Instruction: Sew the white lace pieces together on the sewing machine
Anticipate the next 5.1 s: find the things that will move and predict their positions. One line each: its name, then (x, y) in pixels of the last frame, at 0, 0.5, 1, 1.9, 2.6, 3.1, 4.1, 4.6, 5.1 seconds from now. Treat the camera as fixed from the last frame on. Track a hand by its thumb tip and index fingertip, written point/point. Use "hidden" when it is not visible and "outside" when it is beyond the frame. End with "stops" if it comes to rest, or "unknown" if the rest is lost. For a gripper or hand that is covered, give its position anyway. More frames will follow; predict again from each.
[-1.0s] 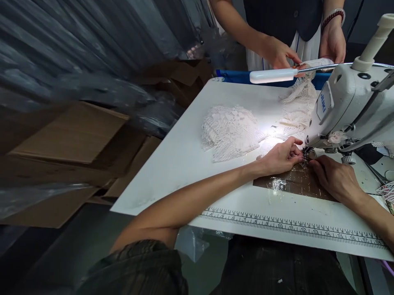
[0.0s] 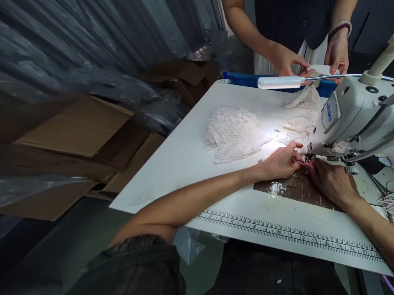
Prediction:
white lace piece: (297, 151) (304, 160) (303, 159) (300, 155) (297, 149) (297, 146) (288, 151) stops
left hand: (301, 166)/(303, 148) (303, 173)/(301, 173) (304, 170)/(300, 173) (299, 176)/(300, 173) (298, 175)/(303, 165) (298, 173)/(303, 162) (290, 120)/(281, 119) (287, 116)/(289, 115) (283, 122)/(286, 118)
right hand: (308, 166)/(311, 170) (332, 169)/(330, 171) (324, 173)/(315, 167) (315, 180)/(304, 170) (317, 176)/(312, 166) (331, 172)/(327, 168) unknown

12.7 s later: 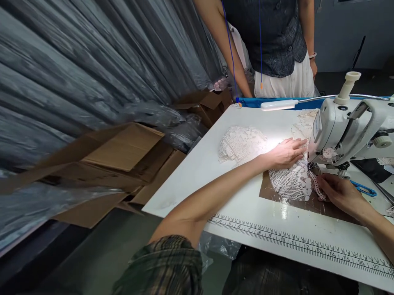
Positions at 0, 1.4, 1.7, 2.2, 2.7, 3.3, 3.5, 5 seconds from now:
white lace piece: (293, 179) (299, 183) (298, 183) (300, 183) (300, 184) (300, 181) (300, 181) (300, 177)
left hand: (301, 156)/(304, 155) (301, 183)/(299, 186) (301, 183)/(299, 187) (302, 185)/(303, 187) (303, 186)/(305, 186) (302, 185)/(303, 185) (302, 181)/(302, 179) (300, 177)/(305, 176)
right hand: (316, 178)/(316, 186) (321, 178)/(317, 180) (313, 186)/(306, 177) (320, 181)/(310, 173) (321, 183)/(311, 177) (317, 193)/(305, 188) (317, 193)/(306, 189) (314, 191)/(303, 185)

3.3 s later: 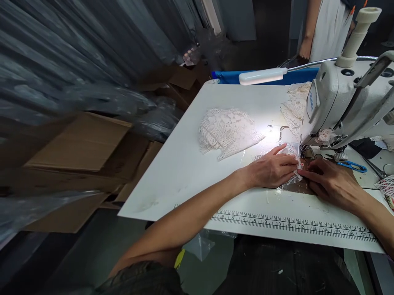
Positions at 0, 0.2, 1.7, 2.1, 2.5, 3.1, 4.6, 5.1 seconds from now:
white lace piece: (293, 166) (293, 165) (293, 161) (292, 160) (293, 158) (291, 149) (297, 150) (294, 145)
left hand: (296, 170)/(297, 170) (295, 166)/(295, 164) (293, 161)/(298, 160) (293, 162)/(298, 159) (294, 163)/(298, 160) (297, 162)/(296, 161) (300, 159)/(299, 161) (301, 159)/(295, 160)
right hand: (311, 176)/(299, 172) (311, 177)/(299, 173) (307, 174)/(296, 169) (307, 175)/(296, 167) (309, 173)/(298, 166) (310, 170)/(298, 167) (322, 163)/(316, 166) (316, 166)/(304, 159)

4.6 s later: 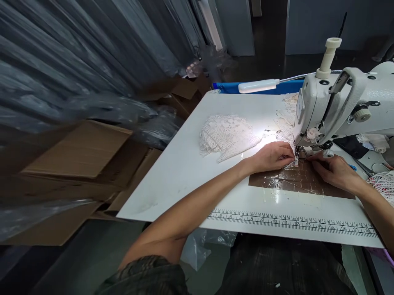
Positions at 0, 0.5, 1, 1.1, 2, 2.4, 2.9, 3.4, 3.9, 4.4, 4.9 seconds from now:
blue thread snips: (352, 167) (352, 167) (343, 170) (342, 170) (323, 176) (313, 161) (306, 160) (302, 156) (303, 163) (304, 173) (341, 159)
white lace piece: (291, 151) (288, 147) (289, 150) (289, 150) (288, 146) (287, 143) (286, 143) (285, 141) (284, 142) (286, 155) (290, 154)
left hand: (294, 159)/(293, 161) (295, 159)/(290, 161) (290, 162)/(292, 163) (288, 163)/(290, 165) (290, 164)/(293, 166) (284, 156)/(294, 162) (293, 159)/(291, 148) (291, 155)/(291, 146) (289, 155)/(292, 145) (288, 161)/(289, 154) (292, 160)/(294, 161)
right hand: (313, 162)/(309, 166) (308, 165)/(298, 160) (316, 160)/(306, 158) (323, 157)/(316, 156) (313, 174)/(311, 174) (307, 162)/(311, 163) (303, 162)/(310, 161) (297, 156)/(305, 156) (296, 156)/(302, 159) (300, 172)/(302, 170) unknown

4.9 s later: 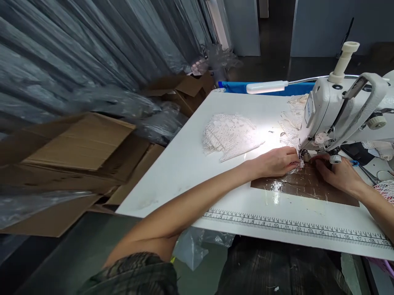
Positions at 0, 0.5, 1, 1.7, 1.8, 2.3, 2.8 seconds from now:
white lace piece: (295, 157) (294, 159) (293, 158) (292, 155) (292, 155) (292, 153) (291, 148)
left hand: (296, 164)/(298, 164) (294, 159)/(296, 163) (296, 160)/(297, 162) (294, 162)/(292, 165) (294, 165)/(292, 166) (292, 167)/(291, 168) (293, 168)/(291, 164)

